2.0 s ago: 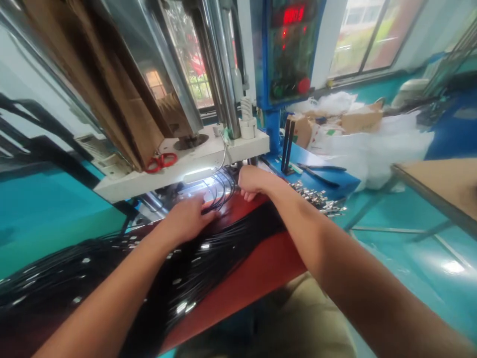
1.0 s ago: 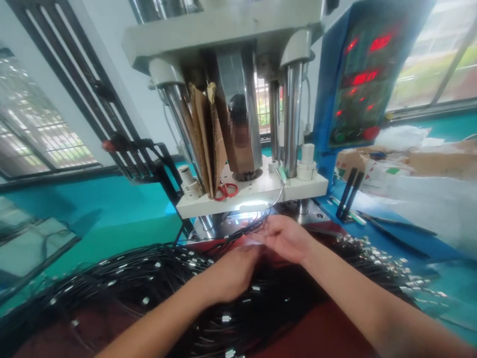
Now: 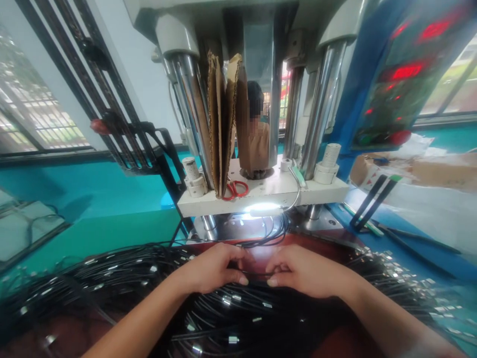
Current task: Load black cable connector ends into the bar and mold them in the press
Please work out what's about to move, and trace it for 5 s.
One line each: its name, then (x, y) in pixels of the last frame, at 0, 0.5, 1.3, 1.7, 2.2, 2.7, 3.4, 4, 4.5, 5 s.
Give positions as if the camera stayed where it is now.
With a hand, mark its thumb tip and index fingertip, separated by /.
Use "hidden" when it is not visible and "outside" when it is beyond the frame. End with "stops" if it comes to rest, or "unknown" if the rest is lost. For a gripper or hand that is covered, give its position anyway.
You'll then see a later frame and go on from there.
bunch of black cables with metal connectors: (256, 275) (257, 267) (255, 266) (257, 267) (257, 265) (253, 267) (263, 251) (269, 238) (267, 241) (281, 325)
left hand: (251, 285)/(255, 270) (251, 286)/(253, 279) (248, 287)/(254, 275) (249, 279)/(252, 272) (247, 272)/(249, 267) (239, 301)/(247, 279) (235, 260)/(239, 251) (225, 251)/(232, 240) (223, 244)/(228, 236) outside/(289, 347)
right hand: (272, 283)/(272, 285) (271, 267)/(267, 274) (269, 271)/(267, 274) (267, 290)/(262, 284) (270, 287)/(271, 287) (269, 277)/(263, 277) (301, 268)/(283, 255) (338, 258)/(323, 251) (338, 257)/(333, 259) (371, 269)/(342, 265)

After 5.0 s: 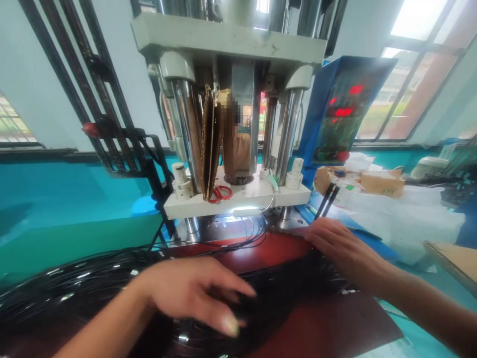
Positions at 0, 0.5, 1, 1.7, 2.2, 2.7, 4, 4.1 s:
bunch of black cables with metal connectors: (257, 293) (273, 289) (278, 284) (280, 280) (282, 278) (274, 277) (296, 267) (297, 266)
left hand: (242, 335)/(262, 303) (289, 324)/(292, 300) (298, 321)/(300, 313) (288, 300)/(276, 301) (291, 295)/(281, 298) (283, 288)/(269, 293) (288, 332)/(287, 302) (293, 335)/(287, 288)
right hand: (321, 248)/(303, 248) (336, 248)/(322, 220) (287, 292)/(283, 284) (278, 277)/(274, 271) (278, 262)/(278, 274) (281, 265)/(277, 271) (278, 251)/(288, 265) (282, 238)/(293, 255)

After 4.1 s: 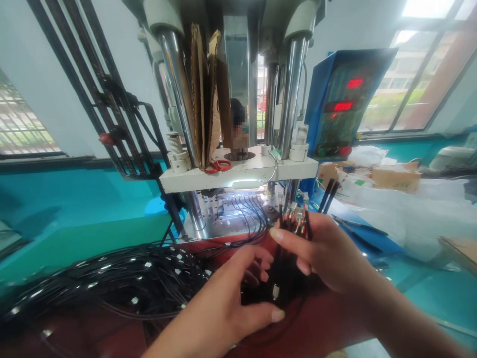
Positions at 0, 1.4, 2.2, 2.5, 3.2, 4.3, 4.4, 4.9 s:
bunch of black cables with metal connectors: (287, 257) (294, 260) (280, 275) (277, 272) (268, 269) (266, 259) stops
long metal connector bar: hidden hidden (310, 228) (310, 228) (300, 220) (276, 212) (274, 215) (264, 219)
left hand: (282, 317)/(278, 277) (255, 341)/(265, 312) (294, 277)/(299, 282) (290, 260)/(290, 260) (283, 257)/(276, 253) (277, 241)/(276, 248) (279, 243)/(277, 251) (281, 249)/(280, 254)
right hand: (273, 232)/(284, 248) (283, 236)/(286, 239) (270, 238)/(269, 239) (278, 234)/(272, 230) (317, 232)/(314, 235) (282, 218)/(272, 228) (279, 220)/(269, 226) (274, 227)/(264, 227)

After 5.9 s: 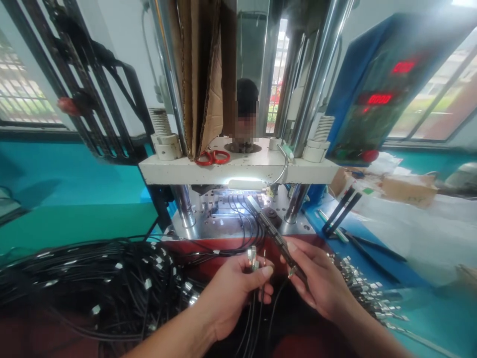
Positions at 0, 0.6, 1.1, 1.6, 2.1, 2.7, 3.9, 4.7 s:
bunch of black cables with metal connectors: (256, 296) (263, 295) (263, 297) (265, 301) (263, 299) (262, 299) (263, 303) (259, 307)
long metal connector bar: (277, 238) (278, 238) (273, 241) (280, 241) (278, 243) (277, 244) (278, 245) (271, 247)
left hand: (273, 268)/(271, 265) (281, 265)/(277, 272) (281, 271)/(278, 278) (280, 295)/(282, 273) (281, 279)/(273, 267) (281, 283)/(276, 272) (278, 270)/(273, 269) (280, 272)/(273, 280)
right hand: (290, 243)/(278, 237) (289, 248)/(276, 240) (285, 251)/(271, 244) (294, 248)/(280, 240) (289, 248)/(276, 243) (290, 250)/(274, 245) (289, 253)/(274, 247) (285, 256)/(271, 249)

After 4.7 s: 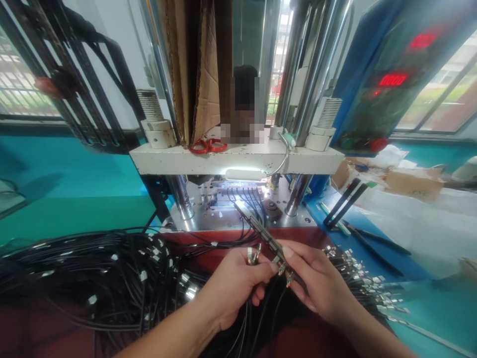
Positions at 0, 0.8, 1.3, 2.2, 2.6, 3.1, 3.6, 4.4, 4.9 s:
left hand: (278, 265)/(270, 273) (273, 257)/(270, 269) (268, 251)/(265, 264) (271, 260)/(265, 270) (271, 256)/(266, 270) (257, 289)/(258, 260) (250, 249)/(245, 255) (259, 247)/(255, 261) (261, 246)/(255, 261)

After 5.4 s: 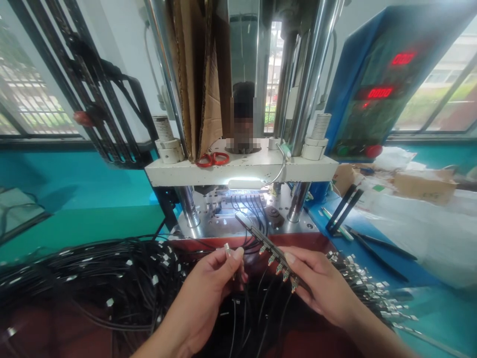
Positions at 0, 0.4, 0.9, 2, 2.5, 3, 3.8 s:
long metal connector bar: (271, 248) (269, 250) (267, 253) (268, 253) (267, 255) stops
left hand: (242, 252)/(244, 267) (243, 256)/(241, 263) (249, 252)/(246, 271) (235, 243)/(244, 258) (222, 259)/(222, 253) (229, 270)/(227, 269) (236, 257)/(237, 262)
right hand: (286, 255)/(272, 248) (285, 257)/(270, 251) (283, 260)/(269, 256) (280, 261)/(268, 256) (282, 262)/(268, 256) (282, 261)/(269, 258) (279, 263)/(269, 259)

